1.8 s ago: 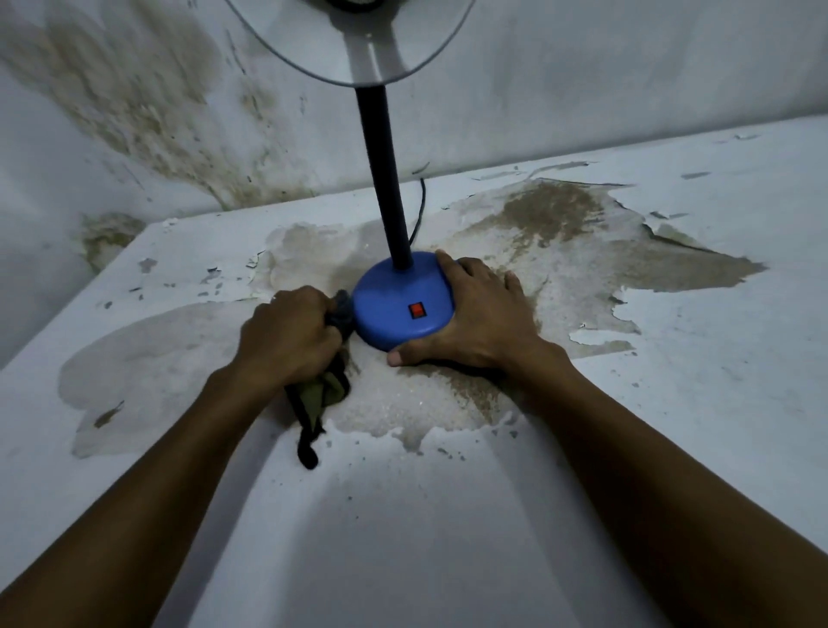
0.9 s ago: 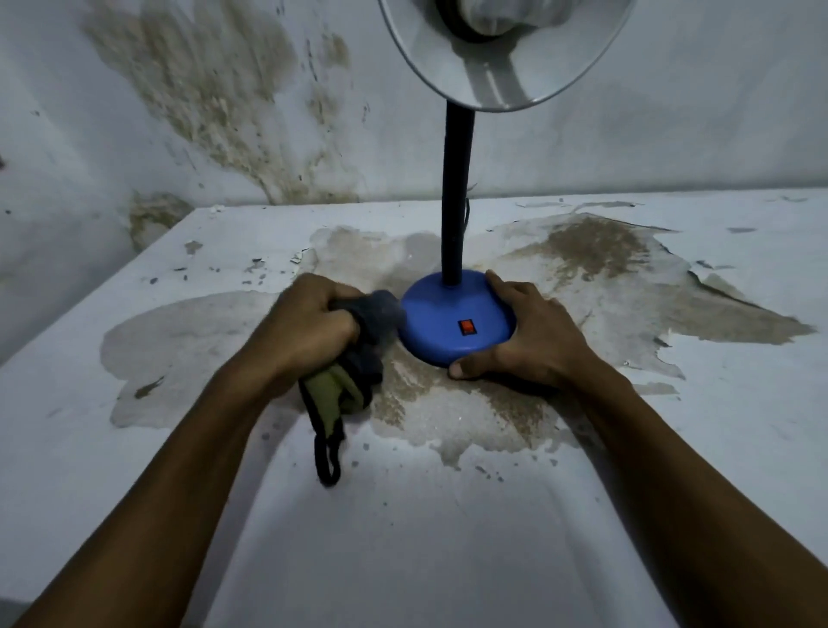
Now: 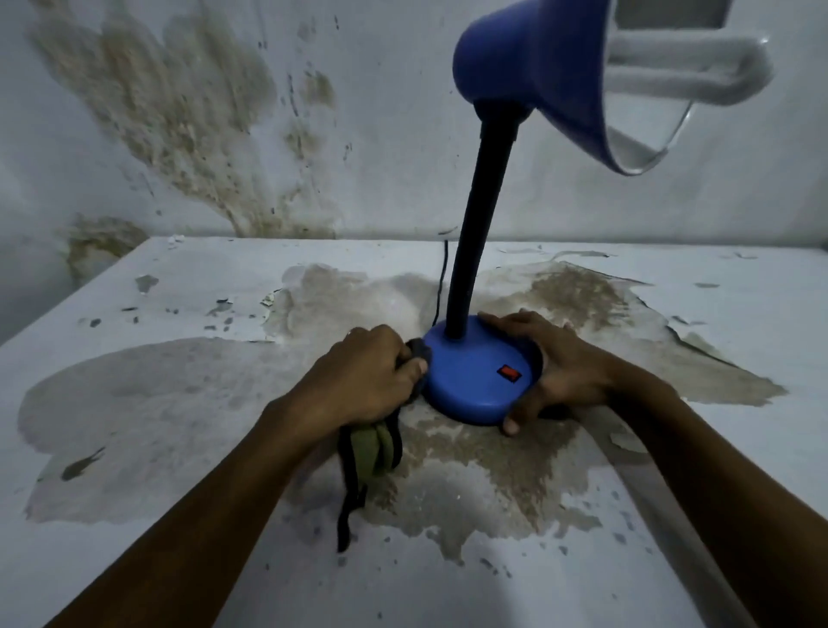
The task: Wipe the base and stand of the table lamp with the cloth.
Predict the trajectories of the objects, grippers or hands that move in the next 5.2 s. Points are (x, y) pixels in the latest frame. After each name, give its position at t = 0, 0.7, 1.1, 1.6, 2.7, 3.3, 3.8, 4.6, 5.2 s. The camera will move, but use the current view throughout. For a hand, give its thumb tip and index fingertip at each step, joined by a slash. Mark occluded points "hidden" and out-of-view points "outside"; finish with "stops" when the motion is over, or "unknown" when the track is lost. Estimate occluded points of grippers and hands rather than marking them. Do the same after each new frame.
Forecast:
blue table lamp: (477, 227) (478, 225) (475, 227) (475, 227) (469, 221) (467, 222) (463, 217) (463, 223) (465, 226)
dark grey and green cloth: (375, 434) (386, 404) (404, 379) (404, 398) (459, 289) (462, 290) (472, 297) (396, 379) (494, 377)
left hand: (418, 361)/(393, 390) (437, 343)/(442, 340) (442, 309)/(443, 307) (437, 322)/(443, 316) (476, 292)/(480, 268) (475, 295)/(482, 276) (482, 289)/(481, 262) (439, 345)/(452, 335) (510, 393)/(520, 379)
right hand: (503, 430)/(480, 319) (454, 408)/(475, 314) (452, 410)/(476, 314) (454, 409)/(474, 318) (448, 405)/(478, 317) (450, 406)/(478, 315) (448, 404)/(478, 316) (452, 405)/(483, 313) (492, 423)/(509, 305)

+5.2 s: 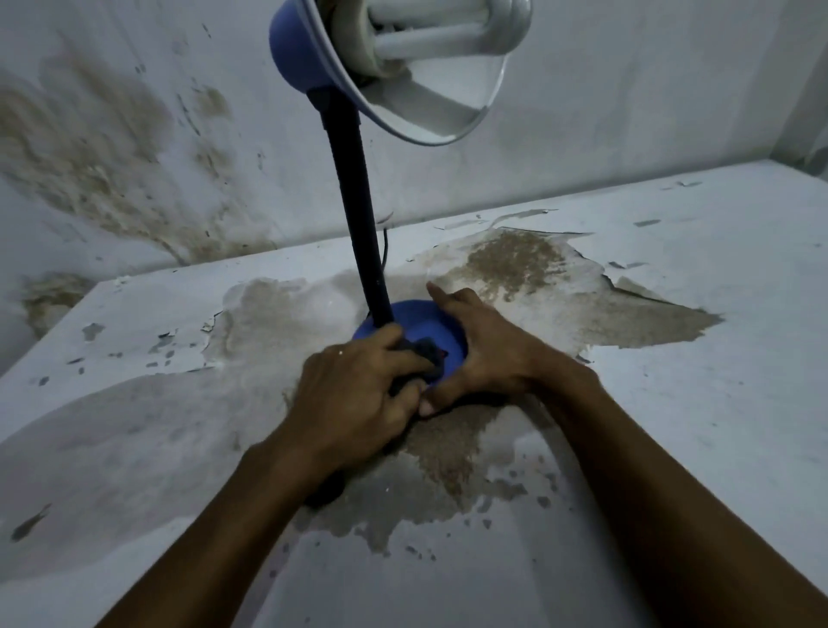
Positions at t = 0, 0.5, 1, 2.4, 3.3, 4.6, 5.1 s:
dark grey and green cloth: (408, 365) (365, 462) (360, 468) (503, 344) (477, 343) (382, 488) (494, 448)
left hand: (421, 379)/(438, 361) (355, 376)/(360, 384) (365, 391)/(362, 396) (383, 317)/(339, 295) (450, 397)/(350, 312) (397, 416)/(340, 310) (444, 360)/(324, 305)
right hand: (420, 409)/(432, 285) (442, 410)/(435, 305) (432, 412)/(437, 305) (477, 309)/(468, 311) (475, 309)/(466, 329) (391, 434)/(360, 450) (494, 355)/(448, 374)

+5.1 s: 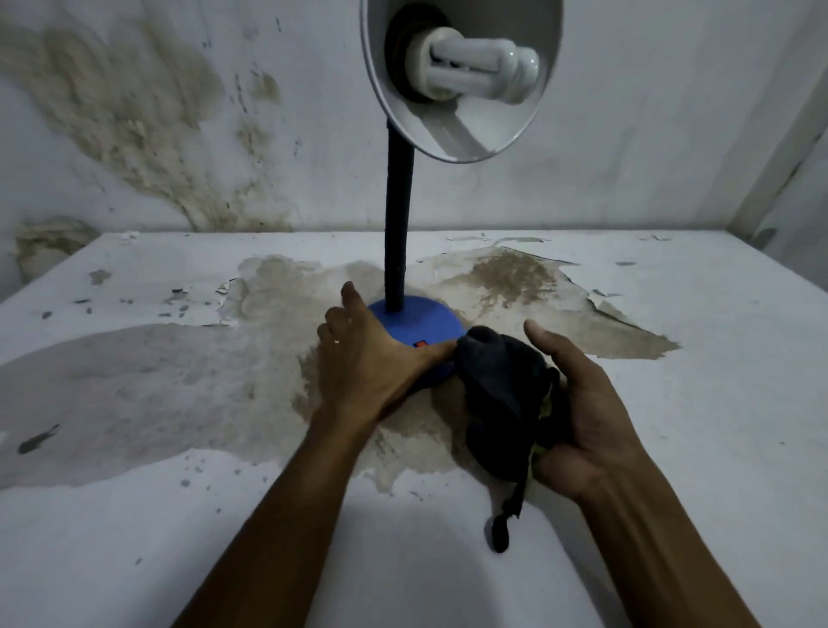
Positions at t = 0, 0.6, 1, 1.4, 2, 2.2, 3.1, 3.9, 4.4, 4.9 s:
blue table lamp: (397, 214) (386, 212) (368, 208) (370, 211) (369, 213) (371, 211) (376, 211) stops
dark grey and green cloth: (505, 404) (532, 370) (466, 321) (444, 348) (452, 342) (507, 395) (441, 330) (438, 303) (445, 316) (419, 408)
left hand: (460, 338)/(353, 281) (424, 382)/(366, 256) (371, 395)/(360, 259) (373, 395)/(358, 259) (376, 392)/(359, 260) (369, 395)/(353, 267) (355, 397)/(353, 276) (357, 398)/(353, 278) (358, 399)/(352, 279) (371, 385)/(347, 276)
right hand: (513, 330)/(473, 341) (508, 328)/(499, 324) (448, 299)/(435, 291) (424, 314)/(431, 304) (456, 333)/(441, 325) (417, 369)/(416, 349) (424, 319)/(416, 305) (434, 284)/(420, 272) (441, 298)/(416, 282) (401, 388)/(365, 376)

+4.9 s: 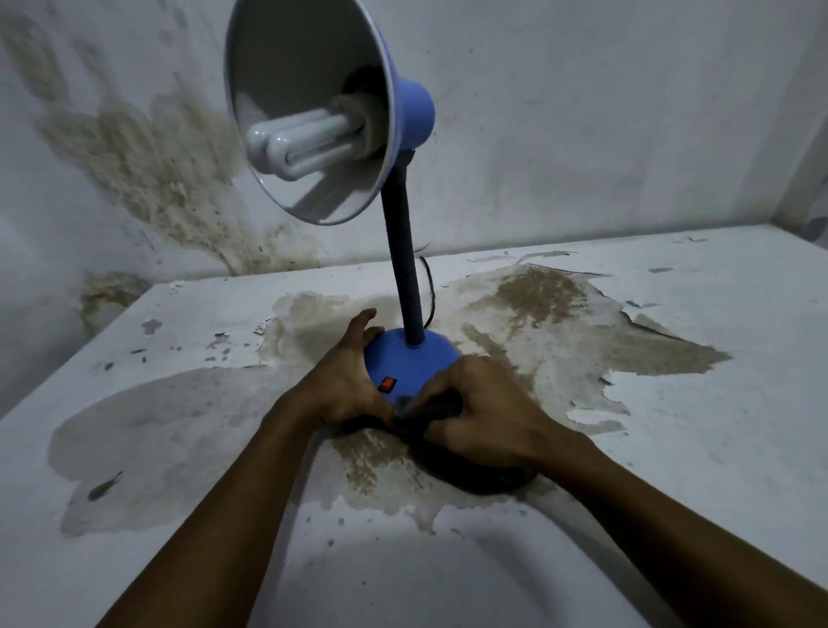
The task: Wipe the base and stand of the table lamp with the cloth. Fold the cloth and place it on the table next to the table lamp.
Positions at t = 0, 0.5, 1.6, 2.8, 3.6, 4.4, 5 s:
blue table lamp: (401, 246) (413, 251) (419, 246) (425, 197) (427, 183) stops
dark grey and green cloth: (453, 443) (458, 426) (507, 421) (497, 315) (495, 307) (483, 285) (475, 333)
left hand: (404, 418)/(374, 310) (441, 408)/(367, 322) (441, 425)/(387, 312) (452, 311)/(399, 257) (457, 245)/(478, 274) (445, 219)/(431, 254) (477, 211)/(466, 223)
right hand: (433, 422)/(397, 413) (428, 392)/(410, 384) (449, 399)/(472, 350) (455, 297)/(469, 271) (467, 299)/(477, 252) (516, 220)/(504, 248) (492, 265)/(483, 281)

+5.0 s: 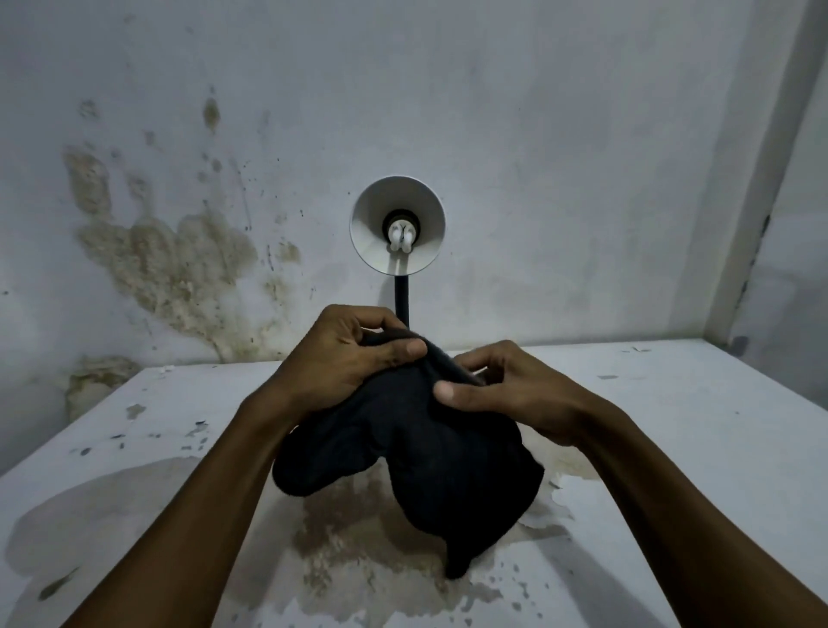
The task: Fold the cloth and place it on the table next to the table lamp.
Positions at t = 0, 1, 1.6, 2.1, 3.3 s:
dark grey and green cloth: (420, 440) (426, 403) (427, 378) (466, 378) (496, 382)
left hand: (423, 343)/(418, 349) (347, 333)/(374, 353) (395, 333)/(386, 309) (438, 351)/(412, 313) (475, 364)/(465, 350)
right hand: (435, 384)/(431, 395) (464, 332)/(432, 342) (482, 317)/(467, 332) (495, 357)/(497, 330) (516, 377)/(518, 361)

